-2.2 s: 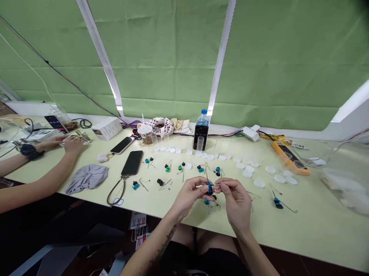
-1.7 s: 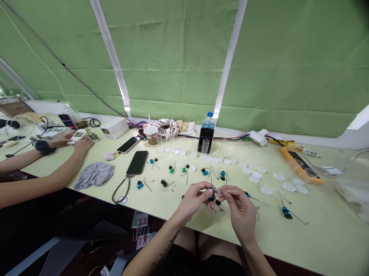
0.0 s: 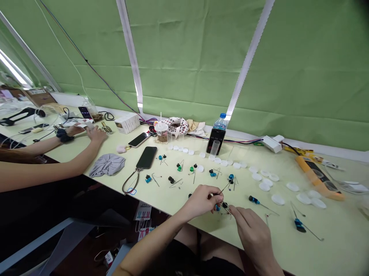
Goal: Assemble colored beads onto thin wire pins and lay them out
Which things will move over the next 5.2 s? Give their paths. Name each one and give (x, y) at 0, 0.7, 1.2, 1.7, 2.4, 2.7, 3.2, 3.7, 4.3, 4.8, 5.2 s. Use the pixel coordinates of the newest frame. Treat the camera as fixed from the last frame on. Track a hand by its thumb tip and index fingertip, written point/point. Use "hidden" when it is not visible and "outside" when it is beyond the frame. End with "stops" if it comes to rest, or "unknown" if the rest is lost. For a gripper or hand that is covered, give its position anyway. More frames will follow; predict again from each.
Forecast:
blue and black bead with wire pin: (212, 196) (215, 198) (215, 197) (215, 196) (216, 195) (216, 194) (218, 198) (227, 202) (236, 207) (233, 204) (233, 199)
thin bent metal pin: (227, 205) (232, 204) (232, 204) (233, 202) (233, 201) (231, 203) (233, 207) (244, 210) (252, 208) (259, 206) (262, 209)
left hand: (224, 198)/(222, 206) (226, 198)/(227, 207) (228, 198)/(227, 207) (227, 202)/(233, 205) (226, 201)/(230, 204) (223, 195)/(225, 203) (226, 199)/(225, 207) (236, 205)/(236, 213) (246, 208)/(244, 215) (242, 206)/(244, 210) (245, 204)/(244, 209)
right hand: (233, 216)/(229, 213) (238, 212)/(233, 209) (239, 211)/(232, 209) (238, 200)/(239, 217) (238, 203)/(231, 213) (240, 213)/(232, 205) (241, 216)/(234, 206) (248, 219)/(241, 216) (260, 222)/(249, 213) (258, 212)/(253, 224) (266, 220)/(253, 221)

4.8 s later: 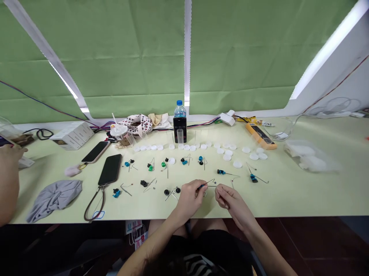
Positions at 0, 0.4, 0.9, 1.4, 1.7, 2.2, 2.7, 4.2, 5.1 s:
blue and black bead with wire pin: (199, 188) (199, 184) (204, 176) (204, 176) (201, 171) (219, 186) (218, 185) (215, 184) (214, 179)
thin bent metal pin: (212, 186) (214, 188) (229, 178) (228, 180) (228, 180) hidden hidden hidden hidden
left hand: (206, 187)/(210, 190) (208, 185)/(209, 189) (211, 177)/(212, 181) (211, 175)/(212, 179) (210, 171)/(211, 174) (224, 180)/(225, 185) (223, 176)/(224, 184) (222, 187)/(224, 186) (216, 179)/(216, 176)
right hand: (219, 188)/(218, 199) (227, 191)/(218, 196) (235, 179)/(230, 185) (228, 179)/(225, 185) (235, 180)/(234, 187) (228, 182)/(225, 183) (227, 182)/(220, 180) (229, 173)/(224, 174) (221, 175)/(212, 185)

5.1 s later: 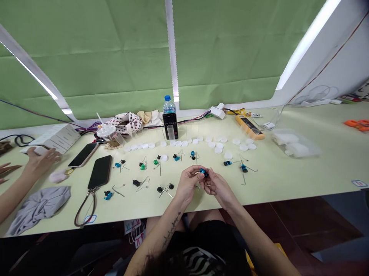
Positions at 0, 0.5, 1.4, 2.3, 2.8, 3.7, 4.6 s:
blue and black bead with wire pin: (204, 172) (200, 174) (202, 174) (194, 174) (198, 172) (201, 170) (203, 168)
left hand: (205, 173)/(205, 170) (198, 172)/(201, 176) (199, 173)/(203, 175) (193, 172)/(197, 174) (196, 168)/(200, 172) (198, 167)/(202, 170) (198, 164)/(201, 168)
right hand: (210, 169)/(202, 179) (205, 178)/(204, 171) (210, 171)/(200, 177) (200, 176)/(199, 169) (205, 169)/(197, 173) (210, 168)/(204, 164) (206, 168)/(202, 167)

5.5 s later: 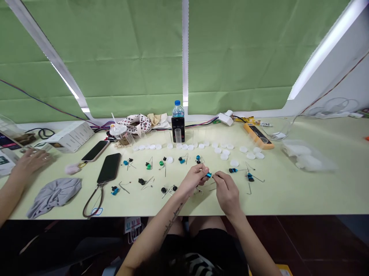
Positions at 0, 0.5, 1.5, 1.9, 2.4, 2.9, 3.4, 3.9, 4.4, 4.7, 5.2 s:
blue and black bead with wire pin: (209, 175) (214, 183) (214, 186) stops
blue and black bead with wire pin: (250, 177) (250, 177) (251, 174) (259, 173) (238, 169) (226, 170) (223, 165) (221, 166) (220, 169) (219, 171) (216, 183)
thin bent metal pin: (259, 179) (259, 179) hidden hidden hidden hidden (254, 176) (255, 170) (227, 170) (224, 173) (223, 175)
left hand: (210, 168)/(205, 175) (215, 185)/(214, 183) (221, 173)/(218, 174) (239, 176)/(237, 178) (238, 165)/(240, 168) (228, 164)/(227, 167) (224, 164)/(226, 164) (221, 165)/(225, 164) (223, 171)/(223, 169) (220, 175)/(223, 172) (224, 177)/(221, 186)
right hand: (216, 180)/(211, 178) (225, 180)/(222, 179) (251, 175)/(255, 177) (257, 174)/(258, 179) (250, 177)/(248, 170) (255, 172)/(248, 173) (262, 178)/(260, 178) (256, 175)/(254, 175) (233, 174)/(228, 173) (229, 175)/(225, 180) (229, 190)/(220, 182)

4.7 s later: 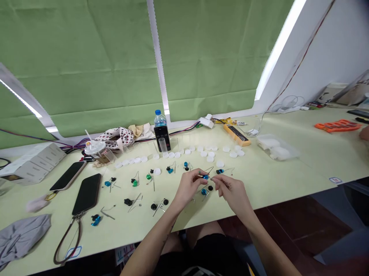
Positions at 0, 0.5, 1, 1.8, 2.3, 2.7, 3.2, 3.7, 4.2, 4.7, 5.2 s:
blue and black bead with wire pin: (205, 177) (204, 191) (200, 182) (194, 182) (197, 186) (197, 181) (198, 190) (200, 195) (193, 181) (189, 167) (195, 165)
thin bent metal pin: (211, 179) (210, 180) (210, 182) (205, 184) (206, 183) (207, 182) hidden hidden hidden hidden hidden
left hand: (207, 181)/(209, 177) (211, 183)/(209, 192) (207, 181)/(208, 186) (202, 182)/(203, 187) (206, 182)/(205, 188) (205, 181)/(205, 187) (205, 182)/(205, 189) (206, 188)/(207, 194) (197, 175)/(198, 181) (194, 170)/(196, 165) (198, 170)/(201, 162)
right hand: (216, 180)/(213, 185) (218, 195)/(208, 189) (215, 179)/(214, 193) (215, 187)/(211, 187) (217, 187)/(209, 181) (216, 185)/(209, 185) (216, 188)/(210, 185) (214, 193)/(209, 191) (214, 170)/(213, 172) (204, 163)/(205, 166) (200, 164)/(196, 168)

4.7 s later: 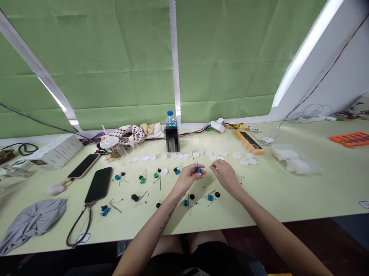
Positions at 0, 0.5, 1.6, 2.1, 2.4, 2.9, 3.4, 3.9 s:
blue and black bead with wire pin: (199, 169) (204, 168) (200, 168) (202, 167) (205, 176) (204, 169) (200, 169) (202, 172)
left hand: (204, 173)/(205, 169) (207, 173)/(211, 166) (201, 166)/(203, 166) (201, 166)/(201, 166) (204, 169)/(205, 174) (199, 164)/(201, 176) (198, 164)/(197, 178) (200, 165)/(199, 180)
right hand: (213, 167)/(214, 170) (210, 168)/(205, 171) (215, 171)/(212, 172) (209, 162)/(205, 176) (206, 163)/(206, 174) (203, 170)/(202, 167) (202, 171)/(201, 166) (205, 171)/(203, 176)

